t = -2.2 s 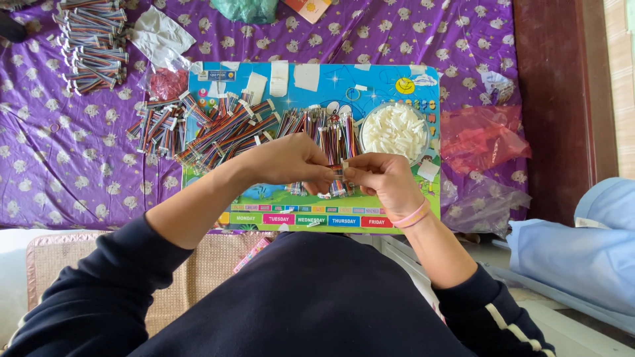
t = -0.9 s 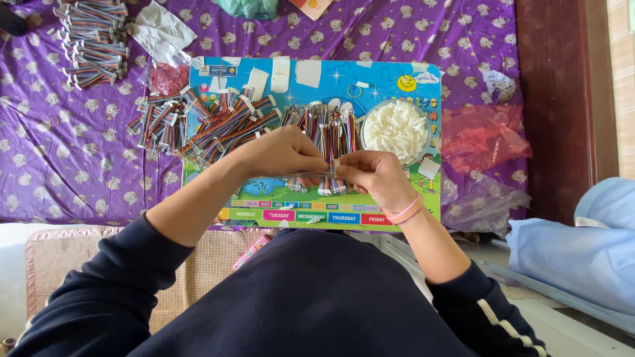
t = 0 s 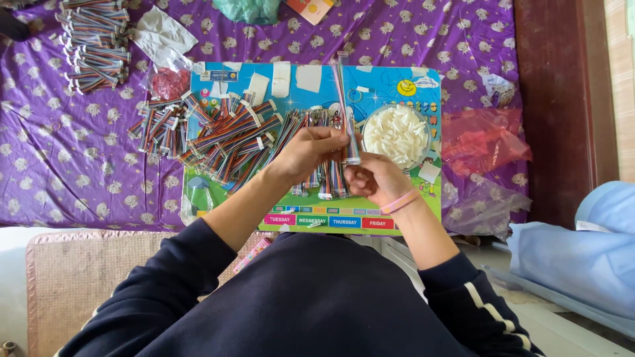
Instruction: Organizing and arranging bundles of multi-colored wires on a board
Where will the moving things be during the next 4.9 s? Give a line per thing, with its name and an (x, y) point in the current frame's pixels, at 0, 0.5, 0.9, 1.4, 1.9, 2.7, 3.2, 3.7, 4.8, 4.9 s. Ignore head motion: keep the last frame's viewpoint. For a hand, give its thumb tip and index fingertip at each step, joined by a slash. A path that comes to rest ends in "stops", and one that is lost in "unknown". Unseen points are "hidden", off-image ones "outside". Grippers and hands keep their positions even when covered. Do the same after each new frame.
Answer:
multicolored wire ribbon: (345, 111) (343, 105) (333, 114) (327, 180) (324, 184) (312, 184) (313, 176) (299, 173) stops
left hand: (347, 137)/(350, 145) (355, 144)/(353, 155) (345, 109)/(353, 115) (358, 145)/(357, 152) (352, 152)/(349, 155) (348, 170)/(350, 176) (348, 160)/(350, 165) (341, 174)/(343, 174) stops
right hand: (350, 157)/(343, 164) (348, 160)/(347, 168) (345, 166)/(344, 174) (363, 123)/(358, 144) (360, 124)/(365, 164) (359, 157)/(351, 136) (356, 154)/(347, 147) (358, 163)/(350, 154) (351, 166)/(348, 157) (351, 166)/(348, 159)

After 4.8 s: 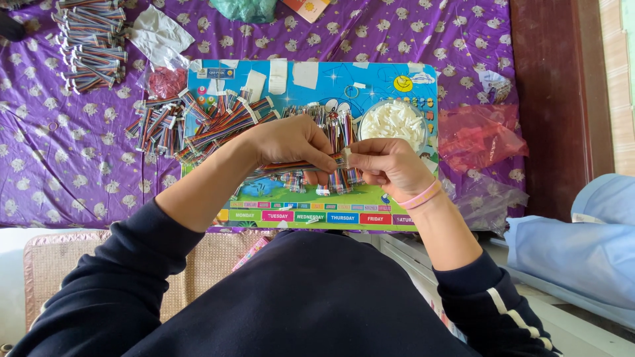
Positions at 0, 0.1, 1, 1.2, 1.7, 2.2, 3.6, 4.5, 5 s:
multicolored wire ribbon: (295, 166) (294, 166) (298, 169) (309, 165) (309, 158) (228, 131) hidden (226, 133) (226, 133)
multicolored wire ribbon: hidden hidden hidden hidden hidden (332, 154) (323, 121) (313, 164) (312, 180)
left hand: (336, 170)/(336, 170) (334, 168)/(336, 168) (339, 163)/(342, 172) (340, 158)/(342, 171) (334, 154)/(323, 165) (286, 132)/(288, 125) (315, 72)/(325, 77) (343, 129)/(348, 135) (348, 165)/(350, 169)
right hand: (348, 159)/(344, 151) (348, 160)/(345, 153) (343, 161)/(343, 156) (347, 159)/(349, 153) (343, 155)/(345, 149) (334, 189)/(343, 192) (337, 166)/(343, 180) (364, 129)/(355, 121) (350, 144)/(346, 136)

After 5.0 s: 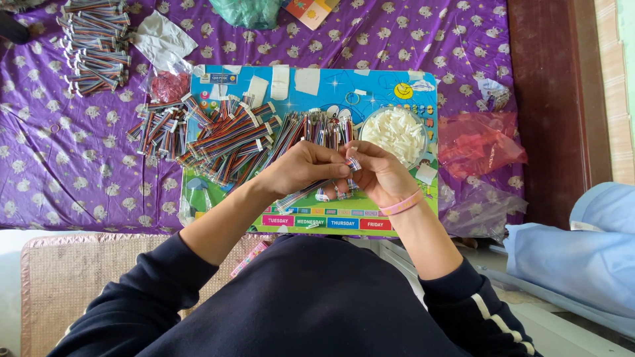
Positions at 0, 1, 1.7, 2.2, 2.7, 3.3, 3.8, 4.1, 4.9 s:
multicolored wire ribbon: (314, 185) (298, 178) (296, 176) (297, 178) (295, 184) (296, 187) (298, 181) (303, 174) (313, 156)
small white plastic connector: hidden (352, 163) (350, 164) (350, 171) (349, 166) (348, 165) (350, 167) (352, 156) (357, 149)
left hand: (349, 172)/(352, 176) (340, 174)/(342, 176) (338, 174)/(340, 176) (339, 178)/(340, 179) (340, 179)/(340, 181) (337, 176)/(340, 183) (341, 170)/(348, 176) (347, 163)/(355, 172) (347, 156)/(347, 168)
right hand: (352, 151)/(348, 143) (358, 163)/(350, 160) (355, 166)/(350, 161) (352, 172)/(349, 169) (351, 170)/(350, 167) (348, 170)/(348, 166) (347, 172)/(347, 168) (354, 160)/(352, 158) (357, 154)/(357, 151)

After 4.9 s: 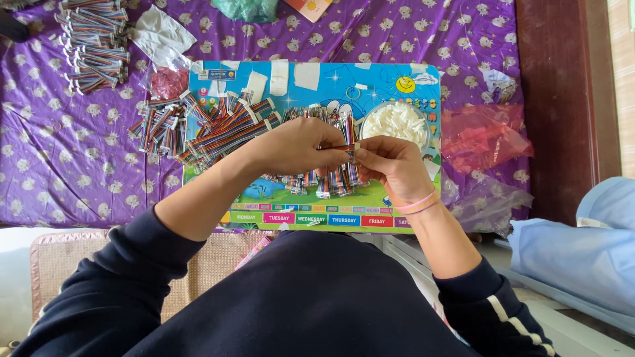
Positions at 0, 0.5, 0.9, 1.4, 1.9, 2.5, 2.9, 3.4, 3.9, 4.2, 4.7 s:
multicolored wire ribbon: (310, 157) (309, 157) (277, 157) (226, 144) (226, 144) (226, 144) (226, 144) (226, 144) hidden hidden hidden
multicolored wire ribbon: hidden hidden hidden hidden (350, 147) (331, 119) (337, 98) (331, 111) (325, 135) (323, 126) (321, 158)
handful of white plastic connectors: hidden hidden hidden (388, 134) (402, 134) (387, 138) (370, 168) hidden hidden hidden hidden
left hand: (345, 155)/(346, 166) (341, 153)/(337, 168) (323, 150)/(321, 157) (331, 167)/(338, 167) (358, 180)/(364, 174) (326, 112)/(328, 111) (352, 145)/(351, 139) (350, 134)/(353, 143) (329, 97)/(333, 107) (331, 94)/(333, 103) (351, 130)/(351, 136)
right hand: (357, 152)/(356, 149) (352, 151)/(353, 150) (345, 153)/(342, 151) (388, 141)/(387, 129) (399, 117)/(402, 113) (385, 115)/(377, 118) (353, 145)/(347, 146) (345, 156)/(344, 160) (347, 123)/(355, 153) (321, 171)/(336, 187) (349, 108)/(345, 127)

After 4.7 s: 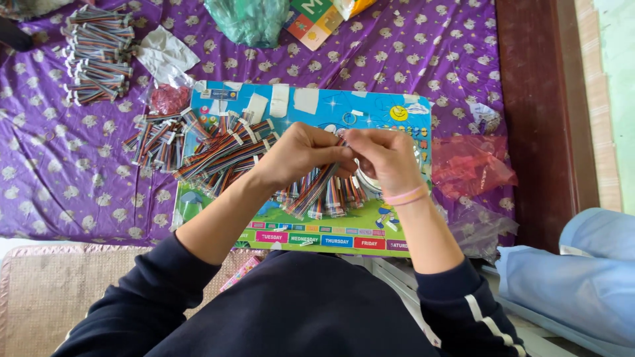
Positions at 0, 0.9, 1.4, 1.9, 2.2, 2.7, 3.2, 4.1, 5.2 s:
multicolored wire ribbon: (320, 178) (315, 175) (313, 174) (310, 173) (308, 174) (299, 176) (307, 177) (297, 167) (293, 167)
handful of white plastic connectors: hidden hidden hidden hidden hidden (360, 172) (368, 176) (377, 173) (377, 174)
left hand: (351, 153)/(350, 159) (350, 149)/(353, 156) (348, 150)/(351, 153) (341, 149)/(344, 152) (340, 151)/(345, 155) (330, 157)/(335, 159) (340, 156)/(344, 158) (338, 165)/(341, 164) (334, 167)/(337, 167)
right hand: (349, 133)/(345, 150) (353, 129)/(353, 150) (352, 133)/(349, 148) (358, 131)/(353, 169) (351, 139)/(351, 175) (362, 157)/(341, 147) (351, 155)/(347, 147) stops

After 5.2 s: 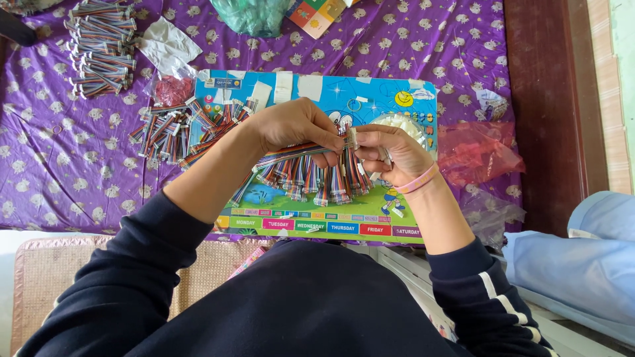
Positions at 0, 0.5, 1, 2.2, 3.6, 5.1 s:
multicolored wire ribbon: (300, 151) (297, 152) (295, 151) (296, 163) (297, 147) (233, 128)
small white plastic connector: (352, 137) (352, 140) (350, 141) (345, 148) (350, 141) hidden
left hand: (340, 150)/(343, 149) (338, 154)/(340, 152) (336, 152)/(338, 152) (336, 157)/(338, 164) (340, 137)/(333, 154) (253, 123)/(242, 116)
right hand: (359, 139)/(351, 132) (357, 144)/(349, 134) (356, 144)/(349, 135) (346, 152)/(345, 147) (347, 144)/(349, 142) (364, 163)/(374, 185)

